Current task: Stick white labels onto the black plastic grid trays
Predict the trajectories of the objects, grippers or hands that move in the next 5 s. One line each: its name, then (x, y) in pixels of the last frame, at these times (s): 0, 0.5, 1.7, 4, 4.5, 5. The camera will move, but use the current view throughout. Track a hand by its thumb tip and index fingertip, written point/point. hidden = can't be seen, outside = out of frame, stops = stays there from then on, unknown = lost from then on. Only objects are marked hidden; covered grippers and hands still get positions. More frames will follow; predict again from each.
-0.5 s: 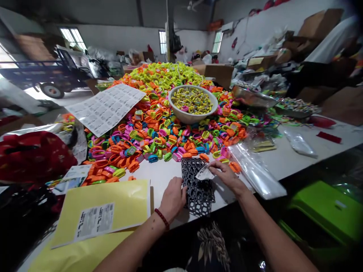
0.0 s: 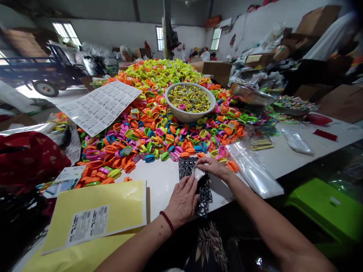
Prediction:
black plastic grid tray: (193, 187) (194, 186) (193, 182) outside hidden hidden
white printed label: (80, 227) (80, 227) (80, 227) (80, 227) (99, 227) (116, 226)
white printed label: (99, 221) (99, 221) (99, 221) (99, 221) (113, 222) (134, 214)
yellow label backing sheet: (99, 214) (99, 214) (99, 214) (99, 214) (113, 216) (123, 216)
left hand: (197, 196)/(198, 181) (200, 200)/(201, 189) (199, 198)/(205, 184) outside (63, 243)/(64, 238) (65, 248)/(84, 235)
right hand: (197, 166)/(196, 166) (195, 166)/(195, 168) (203, 160)/(201, 159) unknown

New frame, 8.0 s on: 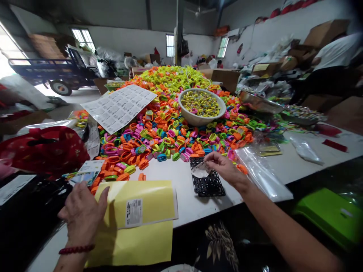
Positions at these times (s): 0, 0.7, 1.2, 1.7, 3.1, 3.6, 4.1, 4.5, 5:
black plastic grid tray: (206, 178) (208, 178) (209, 180) (208, 179) (162, 167) outside outside hidden hidden
white printed label: (201, 170) (205, 163) (205, 167) (204, 166) hidden hidden hidden hidden hidden
white printed label: (134, 212) (134, 212) (134, 212) (134, 212) (134, 212) (134, 212) (134, 212) (135, 217) (141, 227)
yellow label backing sheet: (135, 203) (135, 203) (135, 203) (135, 203) (135, 203) (135, 203) (135, 208) (138, 206) (142, 213)
left hand: (107, 185)/(86, 180) (202, 182)/(203, 173) (211, 181)/(208, 173) (211, 178)/(209, 173) (147, 192)/(148, 182) outside outside (101, 224)/(85, 214) (105, 225)/(123, 209)
right hand: (206, 162)/(205, 161) (206, 156)/(203, 157) (202, 160)/(200, 161) (203, 159)/(207, 149) unknown

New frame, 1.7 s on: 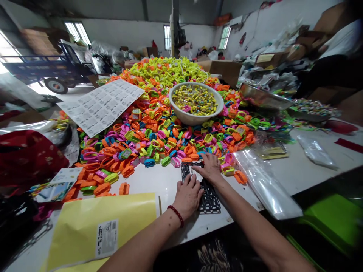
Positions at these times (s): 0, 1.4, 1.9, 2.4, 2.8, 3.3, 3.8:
black plastic grid tray: (201, 188) (131, 189) hidden outside hidden hidden hidden
white printed label: (107, 238) (107, 238) (107, 238) (107, 238) (109, 241) (116, 255) (112, 255)
yellow label backing sheet: (105, 229) (105, 229) (105, 229) (107, 232) (115, 225) (117, 237) (118, 241)
left hand: (203, 190)/(201, 183) (96, 236)/(106, 214) unknown

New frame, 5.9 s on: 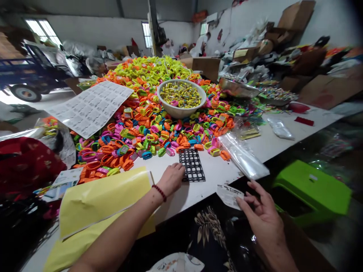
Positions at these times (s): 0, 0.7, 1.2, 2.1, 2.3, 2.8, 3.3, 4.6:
black plastic grid tray: (191, 165) (193, 179) (193, 180) (190, 178) (188, 179) (189, 177) (190, 177) (194, 177)
white printed label: (230, 196) (257, 210) (242, 206) (198, 178) (201, 173) (182, 170) (180, 172) hidden
left hand: (181, 177)/(185, 174) (199, 175)/(202, 169) (193, 184)/(196, 175) (193, 185)/(193, 169) (188, 181)/(186, 167) (177, 183)/(173, 169) (178, 183)/(177, 169) (193, 181)/(192, 169)
right hand: (240, 197)/(251, 181) (271, 215)/(272, 209) (251, 203)/(250, 202) (204, 172)/(205, 175) (206, 168)/(208, 171) (187, 166)/(188, 169) (184, 168)/(184, 170) (198, 172)/(196, 163)

